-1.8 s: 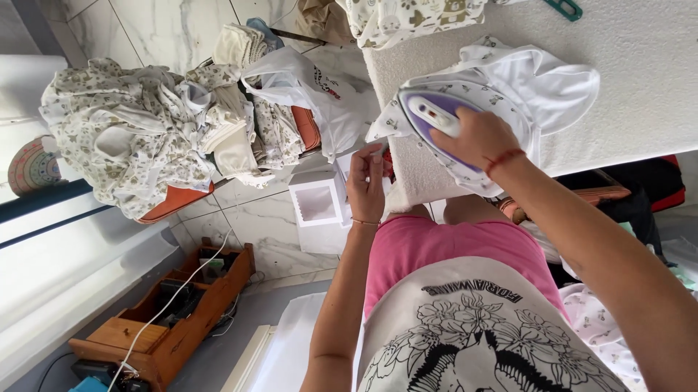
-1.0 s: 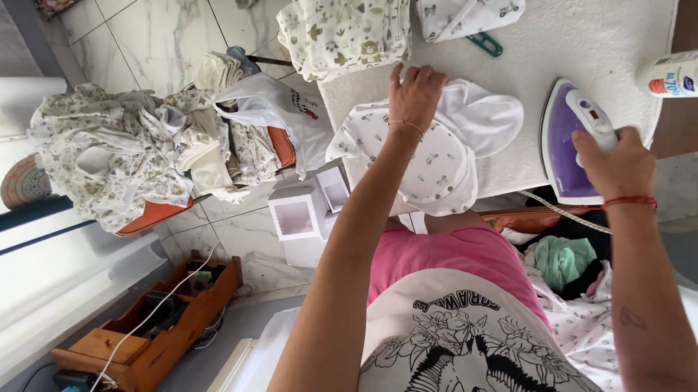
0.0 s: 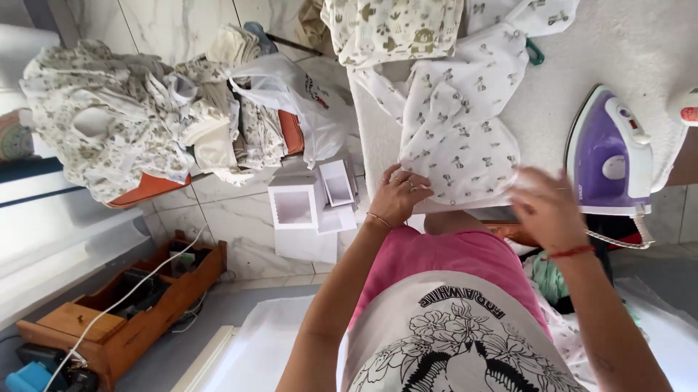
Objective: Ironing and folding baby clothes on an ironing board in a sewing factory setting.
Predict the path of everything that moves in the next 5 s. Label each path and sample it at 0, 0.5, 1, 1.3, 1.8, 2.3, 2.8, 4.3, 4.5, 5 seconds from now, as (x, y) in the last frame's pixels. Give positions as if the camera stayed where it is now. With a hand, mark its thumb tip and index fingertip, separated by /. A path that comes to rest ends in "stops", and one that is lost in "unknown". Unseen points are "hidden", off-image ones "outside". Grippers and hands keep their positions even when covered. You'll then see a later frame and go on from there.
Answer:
purple and white iron: (611, 155) (542, 169) (451, 164) (435, 173) (466, 161) (461, 190) (465, 194) (451, 156) (463, 155) (590, 141)
white printed baby bodysuit: (460, 125) (456, 132) (449, 116) (448, 115) (445, 115) (451, 121) (457, 126) (452, 110) (451, 114) (459, 127)
left hand: (417, 187)/(430, 193) (413, 149)/(410, 153) (398, 155)/(391, 156) (396, 148)/(391, 149) (393, 150)/(387, 150) (395, 149)/(390, 148) (395, 147)/(391, 148) (390, 145)/(388, 146) (388, 142)/(387, 146) (413, 170)/(401, 172)
right hand: (511, 203)/(506, 194) (540, 175)/(560, 145) (453, 177)/(456, 148) (441, 183)/(446, 155) (466, 176)/(468, 148) (462, 213)/(466, 187) (462, 213)/(469, 185) (437, 177)/(441, 150) (450, 177)/(457, 148) (588, 145)/(641, 98)

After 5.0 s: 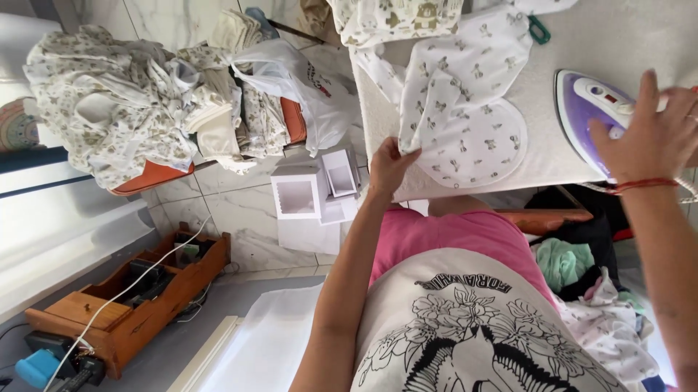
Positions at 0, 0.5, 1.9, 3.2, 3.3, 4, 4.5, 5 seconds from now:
purple and white iron: (598, 120) (614, 120) stops
white printed baby bodysuit: (464, 107) (395, 148) (418, 139) (410, 138) stops
left hand: (417, 151)/(405, 154) (383, 198)/(358, 204) (447, 116)/(450, 114) (447, 126)/(460, 107) (446, 127)/(459, 107) (442, 129)/(459, 107) (439, 123)/(458, 101) (451, 121)/(458, 102)
right hand: (596, 123)/(651, 72) (437, 183)/(450, 178) (500, 134)/(509, 139) (498, 125)/(499, 125) (499, 124)/(495, 122) (486, 128)/(499, 112) (499, 137)/(528, 107) (502, 162)/(536, 123)

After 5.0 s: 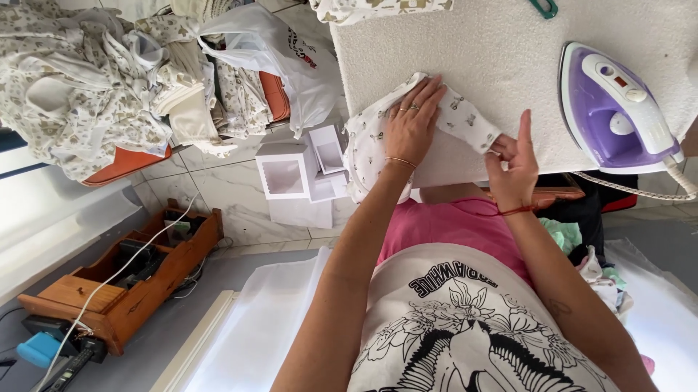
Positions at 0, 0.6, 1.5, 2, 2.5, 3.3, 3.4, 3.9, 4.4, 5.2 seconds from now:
purple and white iron: (616, 109) (616, 109) (479, 133) (455, 142) (457, 127) (581, 91) (598, 86) stops
white printed baby bodysuit: (390, 128) (398, 132) (400, 146) (394, 146) (395, 152) (394, 142) (394, 142) (396, 162) (424, 210) (410, 179)
left hand: (438, 108)/(445, 87) (482, 156)/(467, 95) (425, 81)/(410, 83) (417, 77)/(404, 81) (416, 79)/(407, 81) (351, 152)/(339, 151) (351, 151)/(334, 153) (294, 171)/(297, 170) (309, 211)/(305, 210) (396, 181)/(391, 180)
right hand: (491, 154)/(530, 114) (501, 167)/(547, 119) (468, 129)/(482, 99) (441, 133)/(468, 109) (448, 110)/(469, 85) unknown

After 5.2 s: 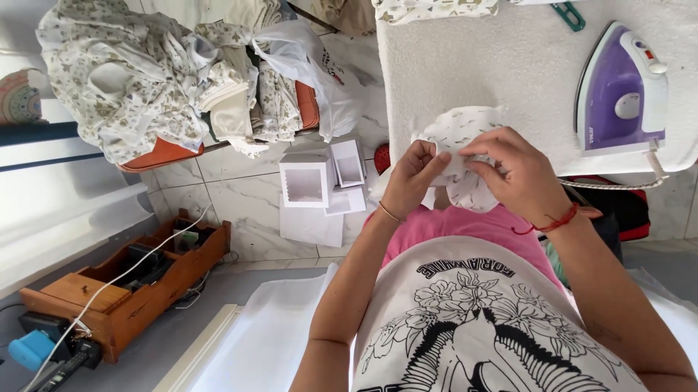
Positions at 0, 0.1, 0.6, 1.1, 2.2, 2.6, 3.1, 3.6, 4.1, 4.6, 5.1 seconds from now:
purple and white iron: (623, 96) (623, 96) (623, 96) (623, 96) (623, 96) (623, 96) (623, 96) (625, 100) (454, 118) (417, 111) (397, 126)
white printed baby bodysuit: (464, 150) (466, 150) (483, 137) (517, 127) (658, 147) (573, 204) (508, 111) (502, 116) stops
left hand: (445, 157)/(439, 158) (449, 160)/(441, 160) (467, 156)/(457, 154) (494, 148)/(483, 145) (609, 190)/(621, 140) (470, 200)/(491, 179) (395, 112)/(383, 110) (466, 131)/(463, 86) (359, 149)/(352, 123) (333, 159)/(331, 133) (338, 151)/(340, 133)
right hand: (469, 160)/(462, 148) (468, 161)/(466, 148) (484, 160)/(483, 161) (513, 162)/(517, 163) (638, 195)/(663, 142) (589, 189)/(572, 181) (463, 113)/(453, 100) (631, 110)/(650, 100) (452, 127)/(483, 78) (409, 102)/(444, 72) (393, 132)/(404, 90)

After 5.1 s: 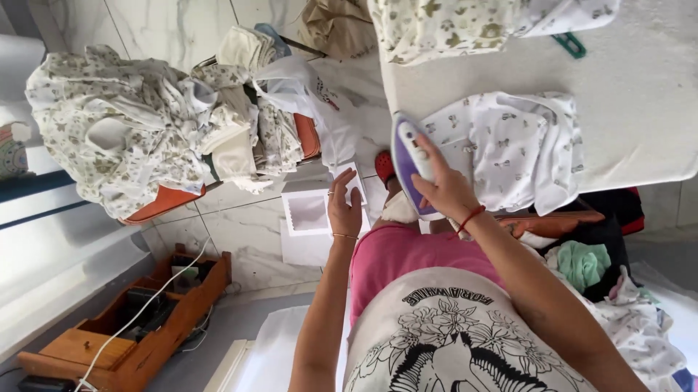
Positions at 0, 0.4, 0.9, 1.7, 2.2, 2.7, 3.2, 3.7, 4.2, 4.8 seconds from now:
purple and white iron: (416, 166) (614, 167) (658, 138) stops
white printed baby bodysuit: (510, 150) (510, 150) (529, 152) (519, 149) (519, 137) (516, 141) (508, 138) (509, 133) (502, 125) (498, 127)
left hand: (355, 191)/(356, 174) (428, 161)/(432, 153) (474, 116)/(463, 107) (470, 139)/(478, 129) (514, 199)/(513, 187) (471, 145)/(473, 153) (479, 161)/(469, 156) (485, 111)/(476, 106) (454, 118)/(450, 118) (451, 147)/(457, 142)
right hand: (417, 176)/(424, 134) (628, 186)/(657, 134) (642, 131)/(667, 103) (554, 159)/(575, 146) (619, 141)/(636, 121) (545, 146)/(539, 140) (547, 144)/(550, 138) (523, 119)/(529, 96) (504, 155)/(500, 143) (475, 137)/(475, 136)

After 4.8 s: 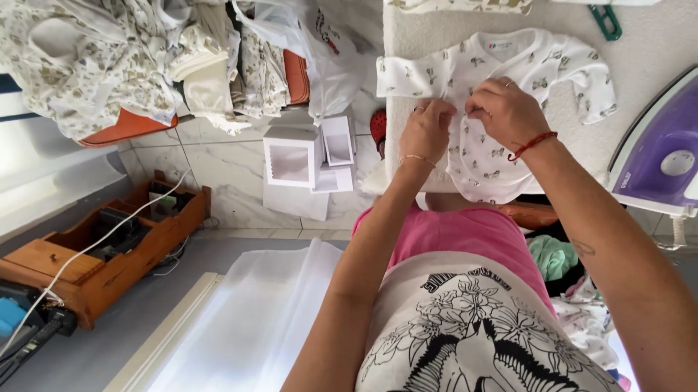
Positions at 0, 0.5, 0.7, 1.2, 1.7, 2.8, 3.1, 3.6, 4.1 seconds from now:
white printed baby bodysuit: (499, 103) (501, 105) (507, 104) (505, 119) (494, 95) (482, 99) (484, 94) (486, 96) (488, 79)
left hand: (443, 117)/(451, 112) (448, 111)/(445, 101) (439, 114)/(441, 107) (466, 109)/(443, 102) (440, 113)/(435, 93) (463, 165)/(457, 162) (467, 168)/(455, 162) (460, 167)/(445, 166) (451, 80)/(430, 73)
right hand: (472, 110)/(472, 109) (455, 105)/(460, 100) (456, 102)/(462, 89) (538, 92)/(562, 92) (506, 162)/(518, 148) (482, 155)/(487, 155) (479, 152)/(487, 148) (460, 156)/(470, 154) (498, 135)/(502, 131)

